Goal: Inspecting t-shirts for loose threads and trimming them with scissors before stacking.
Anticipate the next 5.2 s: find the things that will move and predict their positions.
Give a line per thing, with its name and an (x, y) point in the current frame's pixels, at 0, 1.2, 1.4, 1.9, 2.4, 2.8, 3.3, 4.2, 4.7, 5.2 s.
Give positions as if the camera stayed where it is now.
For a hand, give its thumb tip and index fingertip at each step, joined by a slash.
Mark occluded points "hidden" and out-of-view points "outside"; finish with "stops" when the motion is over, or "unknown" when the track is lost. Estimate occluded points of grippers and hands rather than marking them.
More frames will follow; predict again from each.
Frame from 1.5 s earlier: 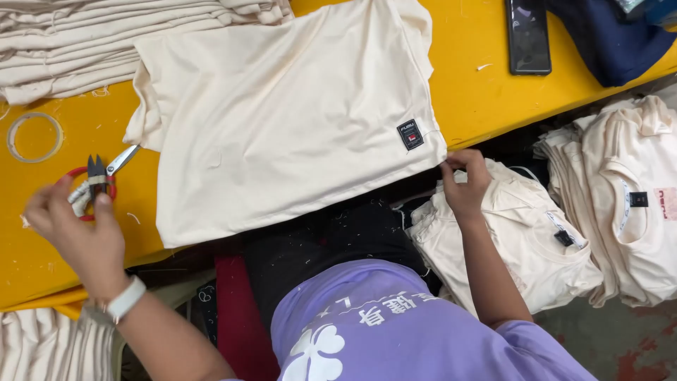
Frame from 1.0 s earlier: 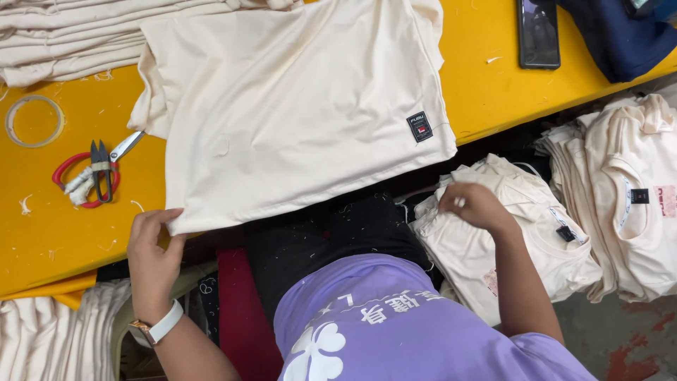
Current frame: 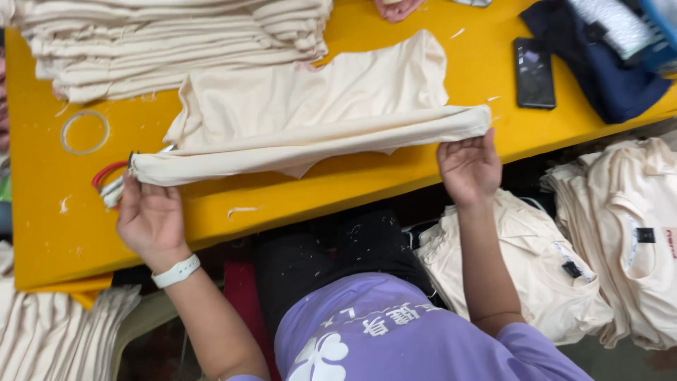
cream t-shirt: (314, 116) (318, 113) (318, 114) (329, 112) (325, 124) (315, 132) (314, 127) (306, 111) (309, 112) (312, 113)
black thread snips: (132, 161) (132, 161) (132, 161) (132, 161) (132, 161) (132, 161) (132, 161) (135, 175) (127, 174) (128, 165)
left hand: (132, 187)/(128, 175) (155, 223)/(118, 196) (160, 230)/(119, 199) (172, 230)/(148, 189) (212, 220)/(180, 197) (156, 214)/(133, 197) (160, 188)/(140, 162) (135, 196)/(122, 174) (94, 177)/(86, 173) (122, 201)/(71, 170)
right hand: (491, 132)/(482, 125) (541, 108)/(515, 87) (548, 105)/(521, 95) (523, 105)/(496, 82) (529, 104)/(512, 122) (545, 118)/(505, 143) (523, 108)/(497, 142) (359, 169)/(360, 135) (361, 175)/(360, 146) (354, 182)/(352, 146)

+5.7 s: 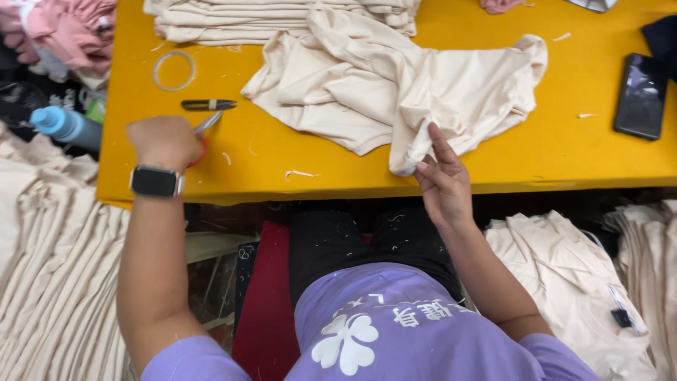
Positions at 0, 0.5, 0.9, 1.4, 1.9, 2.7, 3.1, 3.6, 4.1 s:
red-handled scissors: (197, 134) (369, 159) (372, 155) (356, 162) (370, 180) (372, 174) (377, 177) (380, 178) (382, 182)
left hand: (186, 144)/(179, 141) (387, 168)/(373, 156) (400, 158)/(384, 152) (376, 168)/(367, 158) (360, 192)/(361, 173) (361, 192)/(364, 171) (361, 197)/(367, 176) (370, 205)/(372, 179) (366, 207)/(372, 177)
right hand: (417, 167)/(431, 128) (416, 165)/(430, 128) (419, 166)/(430, 130) (418, 164)/(435, 124) (414, 168)/(436, 128) (420, 166)/(442, 128) stops

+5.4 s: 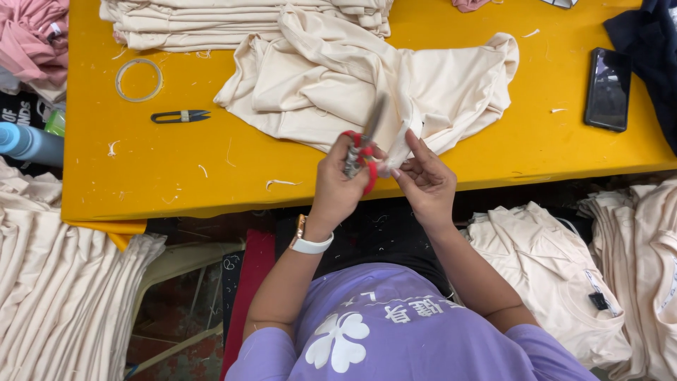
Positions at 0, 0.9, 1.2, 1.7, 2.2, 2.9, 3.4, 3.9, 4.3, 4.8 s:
red-handled scissors: (362, 151) (380, 165) (357, 157) (335, 168) (333, 174) (370, 174) (363, 177) (355, 167) (348, 158) (334, 158)
left hand: (381, 163)/(373, 146) (380, 177)/(377, 159) (375, 175)/(367, 159) (325, 186)/(326, 161) (317, 187)/(324, 171) (371, 182)/(370, 168) (368, 180)/(370, 167) (361, 178)/(352, 169) (368, 176)/(353, 162) (359, 168)/(347, 161)
right hand: (393, 171)/(415, 135) (385, 178)/(400, 143) (389, 179)/(402, 142) (392, 179)/(403, 143) (390, 180)/(399, 142) (385, 174)/(396, 138) (382, 176)/(394, 143) (384, 180)/(408, 138) stops

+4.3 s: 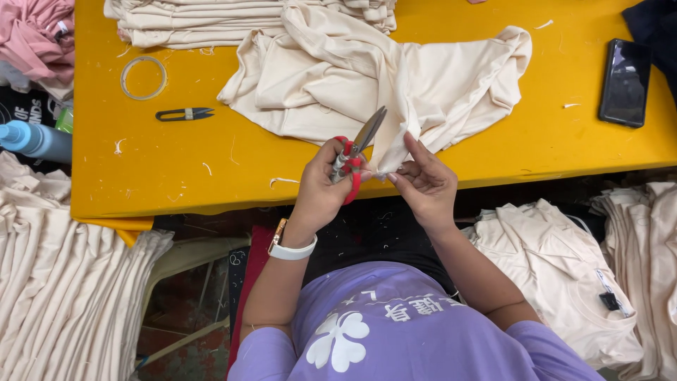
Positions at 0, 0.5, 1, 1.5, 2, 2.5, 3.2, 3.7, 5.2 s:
red-handled scissors: (351, 156) (337, 155) (362, 198) (361, 197) (339, 179) (351, 158) (356, 175) (352, 194) (372, 193)
left hand: (371, 174)/(356, 159) (362, 166)/(351, 158) (350, 228)/(349, 203) (351, 224)/(351, 198) (363, 190)/(352, 174) (375, 172)/(362, 156) (378, 189)/(363, 175) (356, 215)/(350, 196) (365, 221)/(365, 198)
right hand: (389, 177)/(414, 136) (388, 174)/(413, 131) (396, 174)/(427, 130) (395, 173)/(422, 127) (388, 174)/(414, 129) (387, 177)/(411, 134) (387, 173)/(394, 133) (385, 172)/(404, 128) (394, 170)/(408, 136)

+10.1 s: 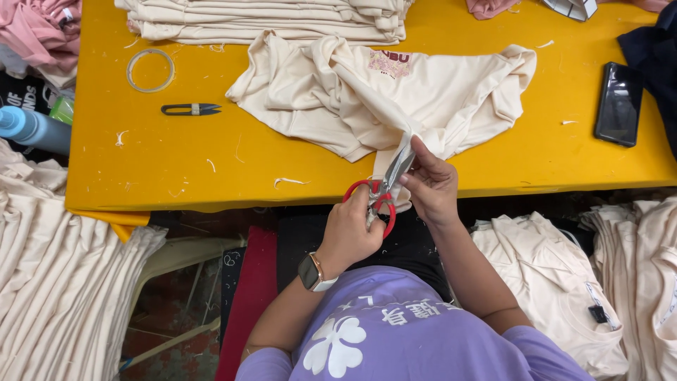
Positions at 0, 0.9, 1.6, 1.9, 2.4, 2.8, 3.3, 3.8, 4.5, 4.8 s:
red-handled scissors: (382, 190) (380, 197) (380, 198) (384, 195) (353, 173) (334, 188) (348, 207) (354, 205) (326, 198) (322, 215)
left hand: (374, 219)/(375, 198) (371, 223)/(376, 209) (376, 223)/(377, 206) (376, 221)/(380, 204) (382, 189)/(365, 172) (359, 202)/(344, 190) (346, 232)/(343, 213) (347, 232)/(353, 224) (349, 211)/(337, 202) (341, 226)/(333, 216)
right hand: (400, 179)/(417, 141) (404, 175)/(417, 147) (403, 178)/(418, 144) (399, 183)/(417, 142) (392, 187)/(399, 150) (378, 179)/(376, 140) (371, 183)/(385, 142) (373, 181)/(391, 142) (373, 178)/(367, 140) (363, 163)/(361, 127)

